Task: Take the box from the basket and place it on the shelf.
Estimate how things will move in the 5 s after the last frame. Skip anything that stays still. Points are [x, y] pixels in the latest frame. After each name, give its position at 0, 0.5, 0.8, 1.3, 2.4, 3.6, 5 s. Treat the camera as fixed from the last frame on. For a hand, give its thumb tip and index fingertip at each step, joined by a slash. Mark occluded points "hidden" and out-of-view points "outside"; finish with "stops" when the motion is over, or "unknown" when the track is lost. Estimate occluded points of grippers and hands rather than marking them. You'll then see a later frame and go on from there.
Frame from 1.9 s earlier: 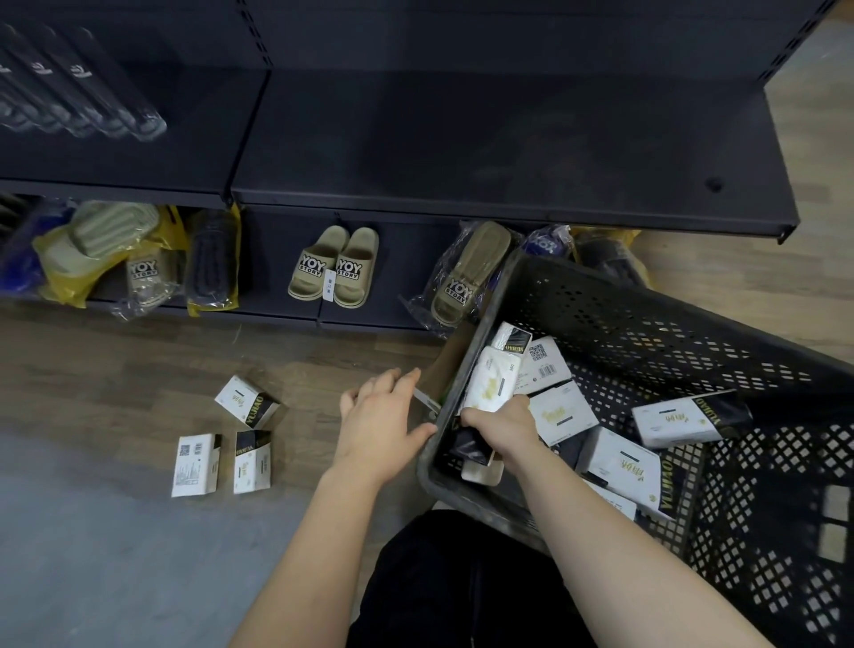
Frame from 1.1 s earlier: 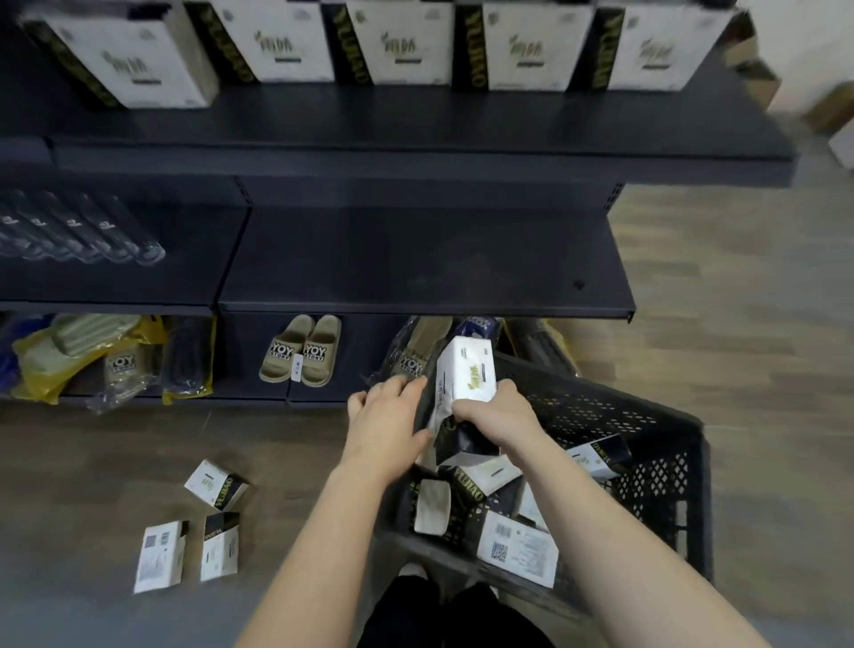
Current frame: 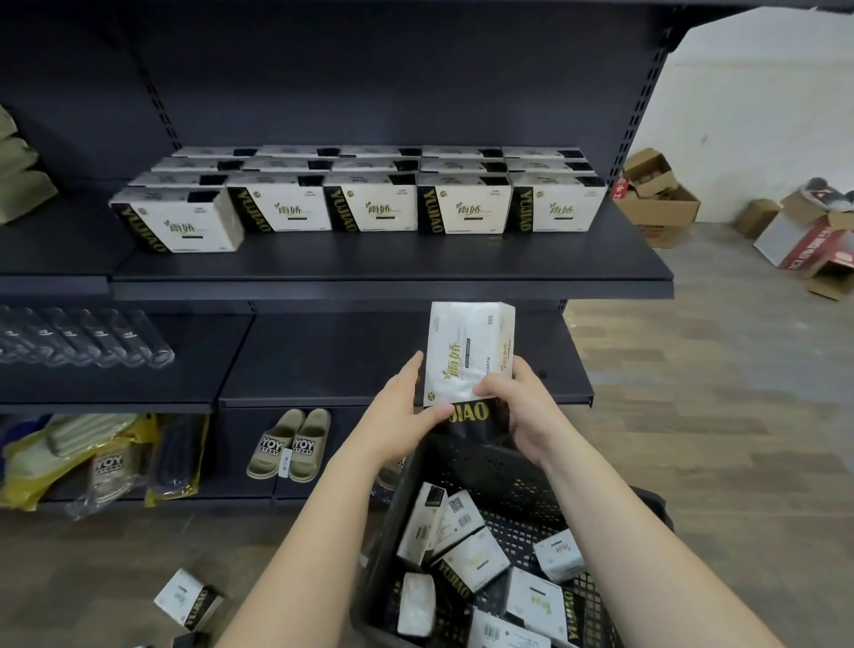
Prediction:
white and black tissue box: [470, 366] [468, 365] [462, 361] [468, 346] [275, 228] [265, 218] [280, 220]
left hand: [451, 407]/[420, 348] [443, 396]/[442, 370] [430, 374]/[425, 328] [426, 346]/[434, 302] [241, 238]/[230, 174] [217, 235]/[200, 182] [505, 479]/[479, 403]
right hand: [472, 393]/[477, 364] [484, 367]/[497, 337] [492, 366]/[485, 297] [490, 361]/[487, 308] [309, 235]/[323, 193] [288, 230]/[298, 194] [551, 486]/[560, 417]

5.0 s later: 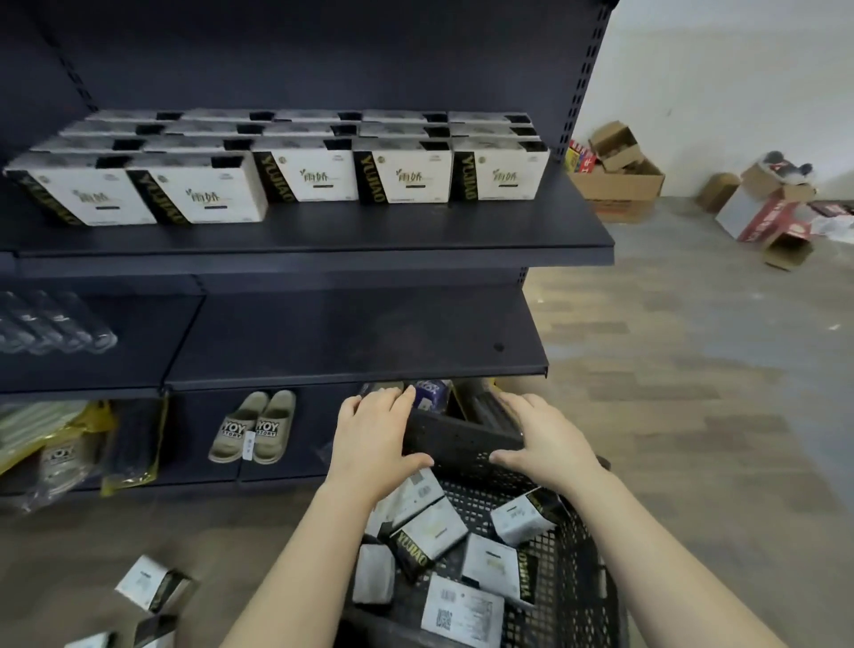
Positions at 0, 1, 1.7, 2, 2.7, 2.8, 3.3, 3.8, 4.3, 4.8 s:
white and black tissue box: [526, 516] [526, 516] [526, 516] [526, 516] [523, 518] [524, 521] [524, 519] [522, 516] [515, 510] [515, 440]
left hand: [438, 447]/[414, 374] [470, 485]/[456, 416] [496, 503]/[479, 449] [485, 509]/[473, 460] [481, 528]/[471, 482] [483, 522]/[473, 478] [485, 520]/[473, 476] [478, 524]/[468, 482] [480, 518]/[468, 477] [486, 464]/[470, 411]
right hand: [486, 452]/[498, 385] [544, 512]/[553, 452] [557, 516]/[558, 476] [540, 521]/[545, 487] [551, 522]/[543, 494] [552, 513]/[546, 500] [543, 533]/[539, 507] [549, 535]/[544, 506] [532, 524]/[536, 499] [535, 458]/[539, 423]

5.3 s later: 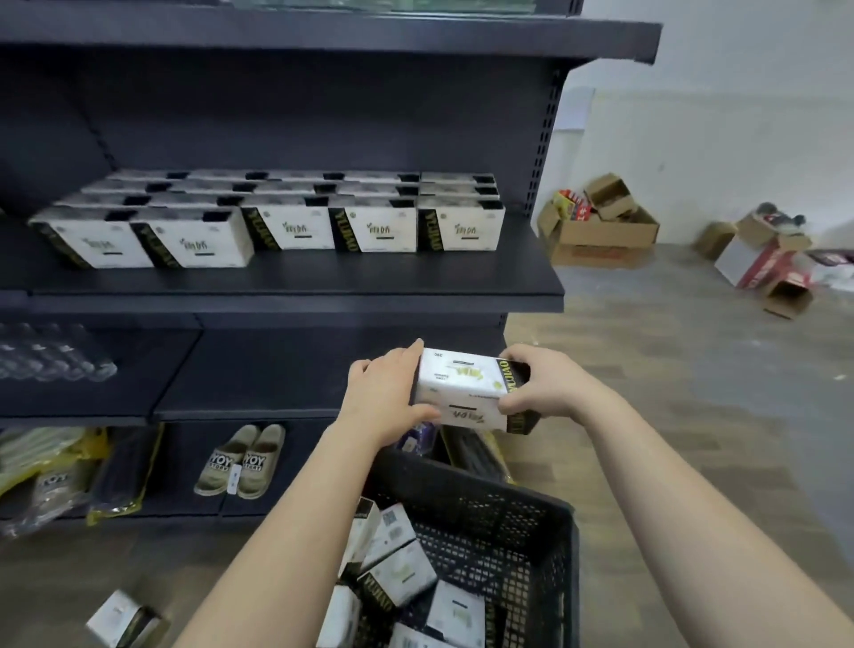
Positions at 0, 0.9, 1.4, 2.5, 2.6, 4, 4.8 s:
white and black tissue box: [472, 390] [464, 393] [467, 367] [321, 295] [300, 276] [279, 235] [282, 237]
left hand: [441, 406]/[424, 338] [444, 387]/[418, 316] [432, 394]/[433, 355] [291, 304]/[273, 243] [267, 288]/[250, 231] [217, 262]/[216, 231] [239, 288]/[239, 251]
right hand: [504, 407]/[497, 375] [466, 420]/[473, 365] [471, 408]/[476, 356] [346, 311]/[350, 261] [330, 292]/[337, 244] [291, 249]/[300, 213] [292, 263]/[311, 237]

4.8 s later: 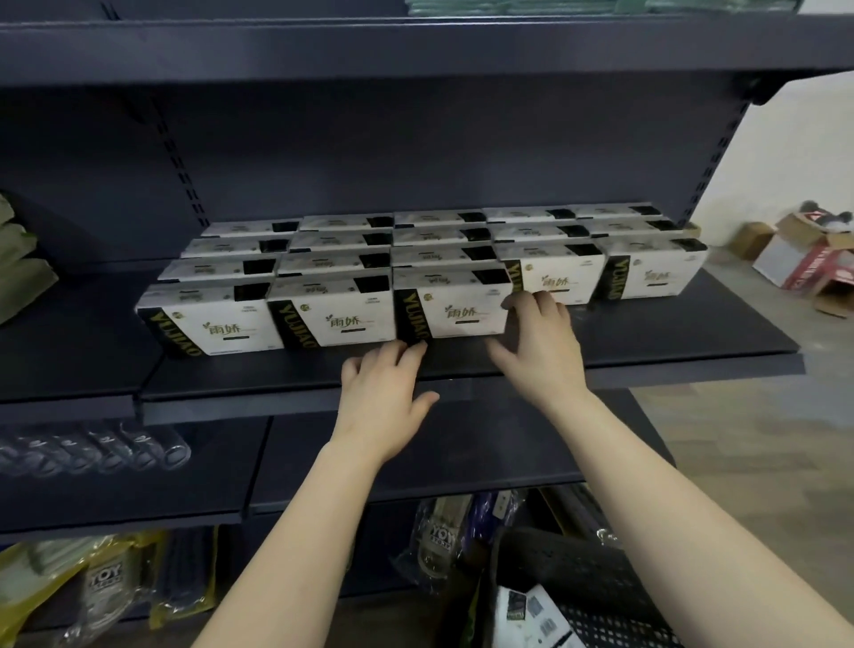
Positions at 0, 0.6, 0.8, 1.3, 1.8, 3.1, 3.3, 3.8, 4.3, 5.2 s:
white and black tissue box: outside outside outside outside outside outside outside [745, 542] [760, 505] [774, 427]
left hand: [435, 384]/[422, 332] [584, 480]/[561, 419] [635, 533]/[608, 469] outside/[664, 583] outside/[662, 637] outside outside/[638, 615] [724, 576]/[685, 485] [704, 541]/[690, 444] [795, 490]/[709, 423]
right hand: [490, 342]/[507, 306] [622, 488]/[627, 440] [677, 541]/[672, 491] outside/[738, 613] outside outside outside/[706, 647] [778, 584]/[747, 497] [774, 564]/[754, 456] [764, 463]/[710, 426]

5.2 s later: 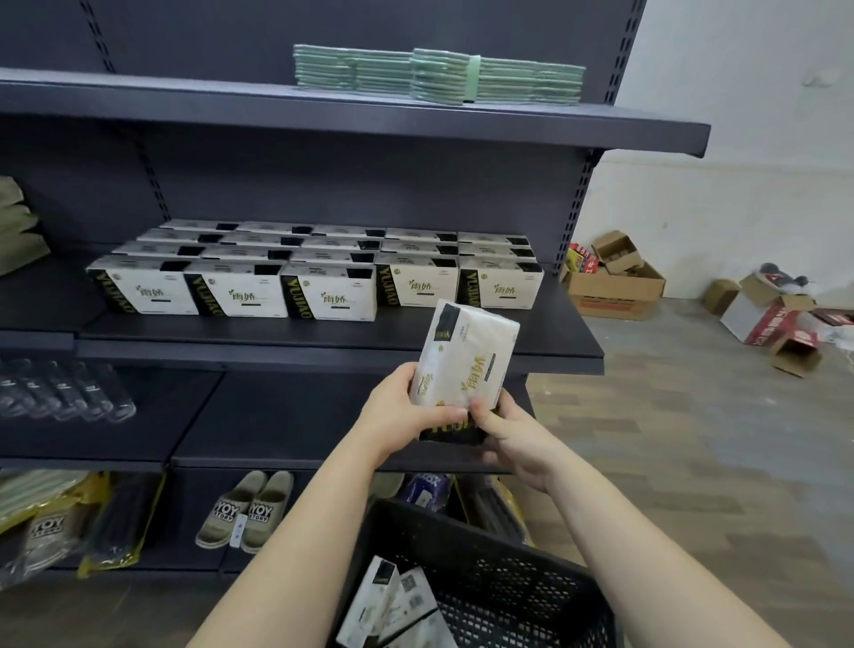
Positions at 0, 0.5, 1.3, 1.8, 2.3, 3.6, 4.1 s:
white and black tissue box: [463, 370] [482, 389] [441, 366] [421, 313] [414, 300] stops
left hand: [467, 412]/[442, 373] [456, 416]/[452, 366] [416, 379]/[401, 308] [379, 336]/[365, 286] [376, 319]/[363, 278] [419, 392]/[405, 341] [448, 517]/[428, 456]
right hand: [465, 399]/[466, 385] [504, 406]/[495, 333] [454, 378]/[459, 331] [437, 318]/[450, 287] [423, 315]/[430, 281] [459, 391]/[484, 346] [484, 510]/[494, 467]

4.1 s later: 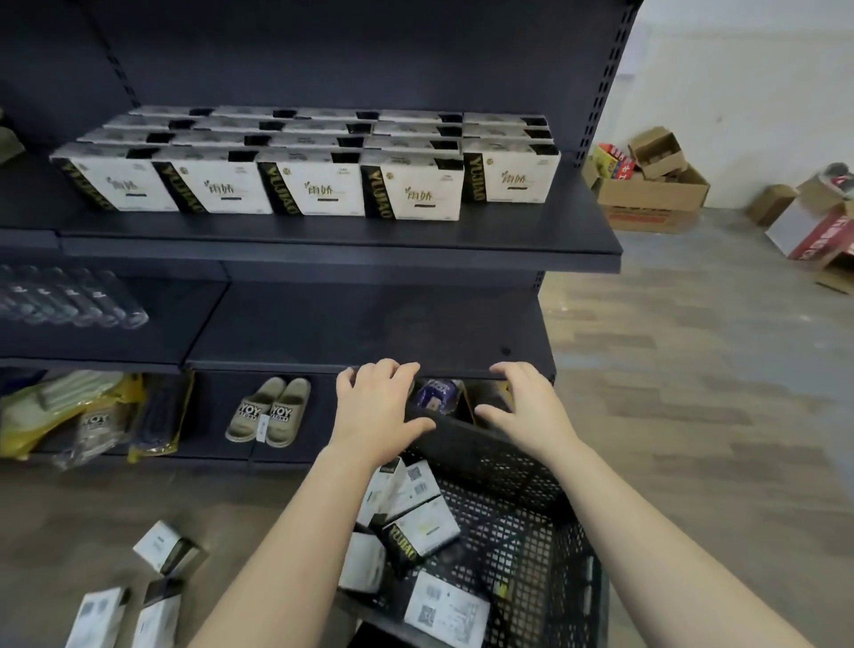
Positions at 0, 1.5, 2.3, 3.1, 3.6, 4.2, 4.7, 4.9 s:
white and black tissue box: hidden [447, 613] [446, 614] [466, 520] [479, 438] [477, 373] [478, 366] [489, 360]
left hand: [436, 410]/[417, 353] [428, 576]/[424, 533] [429, 574]/[426, 529] [445, 512]/[443, 460] [455, 439]/[453, 380] [475, 355]/[443, 335] [453, 318]/[440, 325] [457, 304]/[466, 322]
right hand: [475, 406]/[489, 366] [462, 622]/[478, 584] [458, 613]/[470, 597] [487, 528]/[494, 497] [501, 446]/[501, 407] [480, 426]/[503, 330] [507, 403]/[508, 347] [512, 393]/[506, 342]

